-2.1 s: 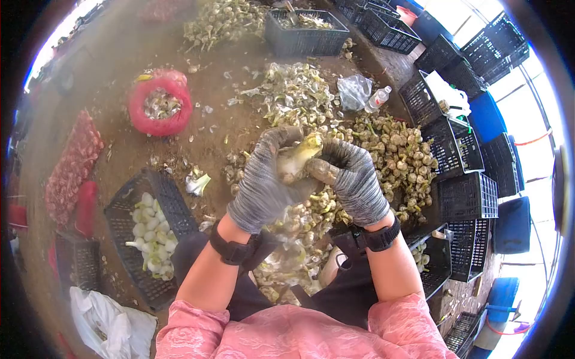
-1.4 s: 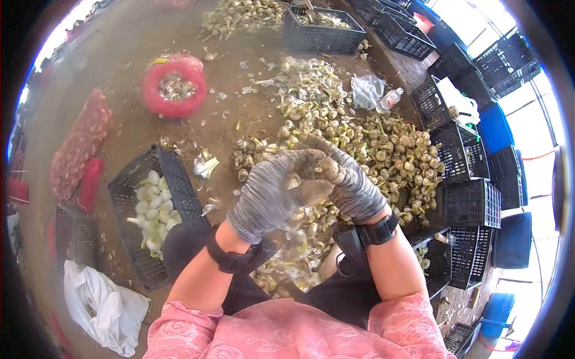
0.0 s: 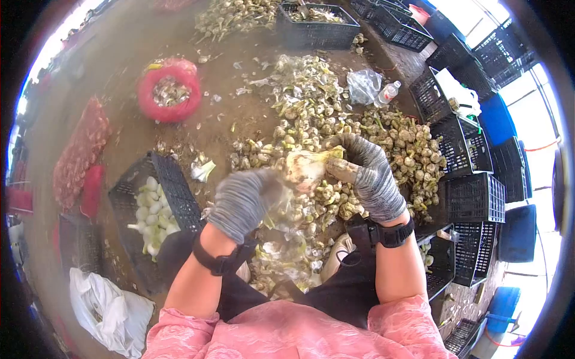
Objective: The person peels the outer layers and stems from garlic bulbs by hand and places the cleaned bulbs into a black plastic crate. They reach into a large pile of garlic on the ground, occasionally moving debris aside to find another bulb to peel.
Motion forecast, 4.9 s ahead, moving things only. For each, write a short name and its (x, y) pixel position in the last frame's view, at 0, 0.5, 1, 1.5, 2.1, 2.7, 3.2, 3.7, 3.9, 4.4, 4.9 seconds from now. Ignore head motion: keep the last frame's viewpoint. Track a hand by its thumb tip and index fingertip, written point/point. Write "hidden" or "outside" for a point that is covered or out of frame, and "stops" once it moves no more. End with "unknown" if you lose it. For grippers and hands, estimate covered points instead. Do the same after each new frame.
garlic bulb with stem: (305, 169) (308, 146) (277, 150) (274, 143) (269, 142) (271, 145) (270, 147) (266, 148) (261, 144) (250, 148) (246, 150)
left hand: (268, 185)/(274, 177) (327, 178)/(305, 127) (299, 183)/(270, 130) (296, 168)/(270, 126) (263, 149)/(272, 134) (282, 171)/(255, 121) (288, 178)/(258, 123) (247, 145)/(272, 133) (268, 160)/(265, 131) (236, 145)/(266, 137) (266, 168)/(256, 143)
right hand: (330, 165)/(328, 145) (321, 147)/(322, 131) (299, 151)/(292, 139) (303, 141)/(295, 134) (293, 154)/(283, 141) (298, 149)/(294, 138) (299, 153)/(298, 143) (294, 157)/(290, 147) (293, 158)/(291, 146) (304, 169)/(290, 148) (309, 171)/(290, 155)

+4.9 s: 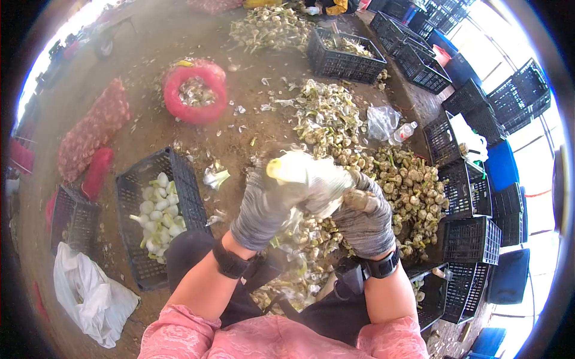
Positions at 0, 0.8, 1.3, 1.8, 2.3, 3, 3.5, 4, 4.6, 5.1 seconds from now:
garlic bulb with stem: (293, 169) (282, 174) (310, 192) (313, 198) (272, 172) hidden hidden hidden hidden hidden
garlic bulb with slender stem: hidden hidden hidden hidden hidden hidden hidden hidden (310, 167) (335, 195)
left hand: (307, 189)/(300, 163) (299, 199)/(294, 163) (320, 203)/(315, 160) (325, 215)/(320, 176) (255, 150)/(289, 155) (117, 154)/(126, 149) (264, 143)/(269, 132) (246, 145)/(261, 152) (328, 187)/(318, 150) (351, 218)/(339, 179)
right hand: (350, 198)/(334, 181) (333, 243)/(327, 208) (341, 202)/(349, 190) (358, 189)/(359, 182) (337, 207)/(339, 203) (338, 205)/(342, 199) (330, 213)/(337, 212) (325, 222)/(329, 222) (338, 184)/(334, 165) (340, 200)/(343, 182)

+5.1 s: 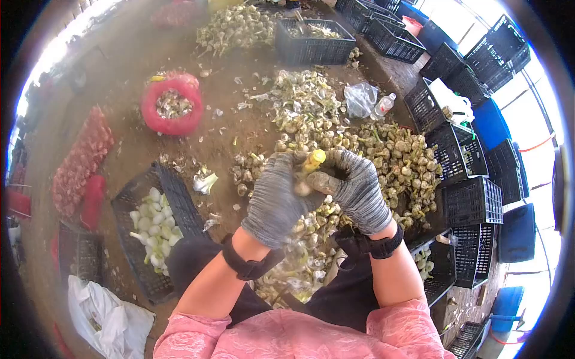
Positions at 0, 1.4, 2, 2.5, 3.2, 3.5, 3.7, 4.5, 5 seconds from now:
garlic bulb with slender stem: (307, 175) (276, 150) (262, 160) (276, 168) (306, 167) (307, 164) (305, 169) (303, 171) (300, 175)
left hand: (328, 195)/(309, 159) (281, 171)/(279, 150) (239, 177)/(271, 145) (296, 187)/(290, 158) (298, 190)/(284, 151) (297, 186)/(288, 154) (295, 188)/(286, 158) (287, 182)/(283, 162) (284, 177)/(284, 162)
right hand: (311, 179)/(314, 161) (330, 182)/(318, 162) (381, 159)/(358, 147) (310, 203)/(324, 159) (319, 181)/(316, 157) (321, 178)/(317, 153) (319, 181)/(316, 155) (316, 191)/(313, 176) (319, 197)/(314, 183)

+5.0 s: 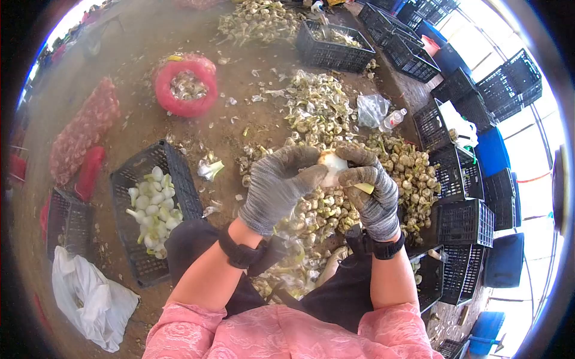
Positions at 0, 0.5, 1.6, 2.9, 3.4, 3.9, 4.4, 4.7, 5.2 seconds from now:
garlic bulb with slender stem: (332, 169) (326, 175) (395, 152) hidden hidden hidden hidden hidden hidden
garlic bulb with thick stem: hidden hidden hidden hidden (336, 157) (326, 164) (323, 158) (323, 153) (328, 158)
left hand: (317, 169)/(316, 155) (320, 163)/(322, 158) (326, 206)/(328, 194) (336, 211)/(335, 181) (354, 189)/(334, 141) (342, 189)/(325, 147) (337, 178)/(322, 148) (321, 150)/(324, 146) (326, 157)/(326, 143)
right hand: (348, 192)/(345, 178) (339, 197)/(344, 190) (409, 162)/(405, 159) (367, 209)/(370, 199) (352, 162)/(351, 142) (338, 174)/(333, 159) (346, 166)/(340, 158) (347, 166)/(336, 158) (342, 183)/(336, 185)

